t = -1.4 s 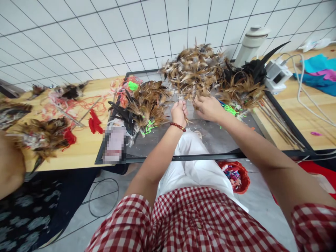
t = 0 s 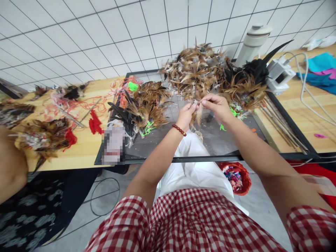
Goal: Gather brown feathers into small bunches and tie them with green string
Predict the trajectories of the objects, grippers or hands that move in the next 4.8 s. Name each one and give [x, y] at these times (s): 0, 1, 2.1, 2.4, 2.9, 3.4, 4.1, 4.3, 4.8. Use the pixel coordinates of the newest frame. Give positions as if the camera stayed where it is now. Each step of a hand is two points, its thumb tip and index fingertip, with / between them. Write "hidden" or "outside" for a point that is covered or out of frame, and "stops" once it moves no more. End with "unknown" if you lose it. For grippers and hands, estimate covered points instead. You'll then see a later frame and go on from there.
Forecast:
small bunch of brown feathers: [194, 113] [195, 114] [194, 114] [197, 112] [195, 106] [192, 109] [194, 109] stops
left hand: [196, 103]/[196, 108] [200, 106]/[200, 111] [199, 103]/[199, 109] [199, 104]/[201, 109] [197, 102]/[198, 97] [194, 104]/[197, 108] [196, 106]/[197, 112] [198, 106]/[198, 112] [200, 104]/[200, 111]
right hand: [201, 103]/[202, 103] [199, 104]/[202, 104] [201, 101]/[197, 102] [203, 97]/[206, 101] [206, 93]/[206, 97] [201, 101]/[202, 104] [202, 107]/[197, 109] [202, 106]/[197, 99] [201, 101]/[201, 94]

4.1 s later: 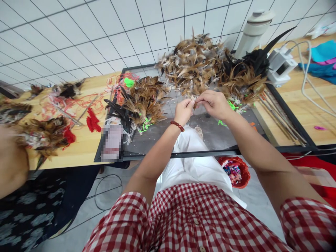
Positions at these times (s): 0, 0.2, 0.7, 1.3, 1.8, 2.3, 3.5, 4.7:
small bunch of brown feathers: [192, 104] [193, 104] [193, 105] [194, 110] [195, 110] [183, 105] [178, 100] [191, 103]
left hand: [194, 101]/[194, 107] [195, 101]/[196, 107] [198, 99]/[198, 106] [204, 99]/[203, 108] [201, 98]/[198, 107] [181, 92]/[184, 99] [178, 88]/[180, 97] unknown
right hand: [200, 102]/[194, 104] [200, 100]/[194, 94] [198, 95]/[198, 88] [200, 98]/[200, 102] [198, 94]/[200, 99] [206, 102]/[204, 103] [195, 111]/[194, 112] [193, 99]/[195, 101]

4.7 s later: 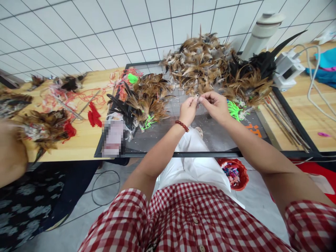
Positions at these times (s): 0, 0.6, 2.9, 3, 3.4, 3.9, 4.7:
small bunch of brown feathers: [195, 103] [197, 111] [195, 104] [196, 104] [195, 102] [197, 107] [200, 103]
right hand: [198, 99]/[200, 101] [205, 95]/[200, 97] [198, 100]/[197, 102] [200, 98]/[198, 101] [199, 96]/[197, 98] [201, 99]/[200, 102] [207, 91]/[206, 95]

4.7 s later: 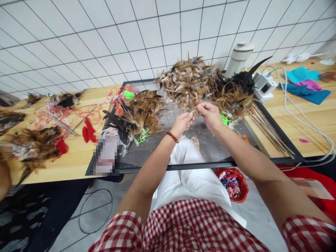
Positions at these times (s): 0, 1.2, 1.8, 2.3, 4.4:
small bunch of brown feathers: [192, 116] [183, 116] [180, 117] [178, 117] [190, 115]
left hand: [192, 112]/[193, 119] [184, 109]/[186, 113] [179, 108]/[181, 112] [175, 109]/[178, 112] [195, 109]/[192, 117]
right hand: [197, 106]/[197, 109] [205, 103]/[203, 104] [197, 112]/[201, 114] [195, 120]/[198, 122] [190, 111]/[194, 112]

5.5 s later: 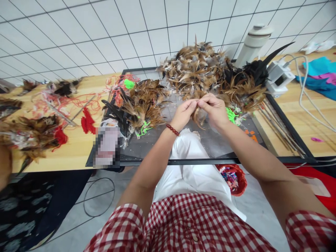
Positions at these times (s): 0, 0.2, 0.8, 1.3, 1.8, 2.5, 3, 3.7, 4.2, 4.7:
small bunch of brown feathers: [196, 113] [194, 115] [193, 113] [195, 109] [194, 112] [195, 116] [190, 119] [190, 117] [190, 116] [199, 119]
bundle of green strings: [231, 115] [231, 115] [231, 115] [231, 115] [231, 115] [231, 115] [228, 126] [230, 116] [237, 113] [228, 119]
left hand: [198, 99]/[197, 104] [204, 104]/[200, 111] [198, 104]/[197, 112] [200, 102]/[196, 112] [196, 98]/[197, 100] [203, 104]/[199, 111] [195, 103]/[193, 110] [193, 103]/[193, 109] [195, 102]/[193, 109] [210, 107]/[208, 108]
right hand: [199, 101]/[200, 104] [198, 102]/[198, 106] [200, 100]/[198, 99] [201, 100]/[201, 103] [204, 95]/[203, 101] [196, 100]/[197, 106] [225, 119]/[220, 122] [244, 104]/[245, 103] [261, 84]/[271, 89] [229, 108]/[229, 108]

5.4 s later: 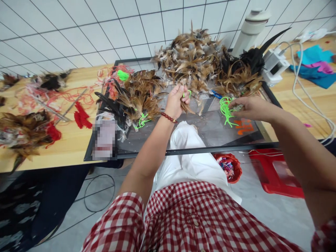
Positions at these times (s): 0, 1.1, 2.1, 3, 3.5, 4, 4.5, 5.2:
small bunch of brown feathers: [186, 104] [184, 99] [200, 105] [194, 100] [191, 97] [194, 97] [192, 98] [189, 102]
bundle of green strings: [227, 110] [232, 104] stops
single green string: [186, 94] [192, 98] [203, 101] [189, 95] [186, 95] [188, 96] [194, 99] [187, 96]
left hand: [188, 82]/[188, 88] [186, 95]/[188, 101] [204, 102]/[198, 109] unknown
right hand: [233, 111]/[232, 108] [199, 97]/[196, 97] [198, 96]/[201, 100] [198, 92]/[197, 88] [191, 95]/[196, 99] [197, 89]/[199, 93] [193, 94]/[196, 96] [190, 100]/[192, 102]

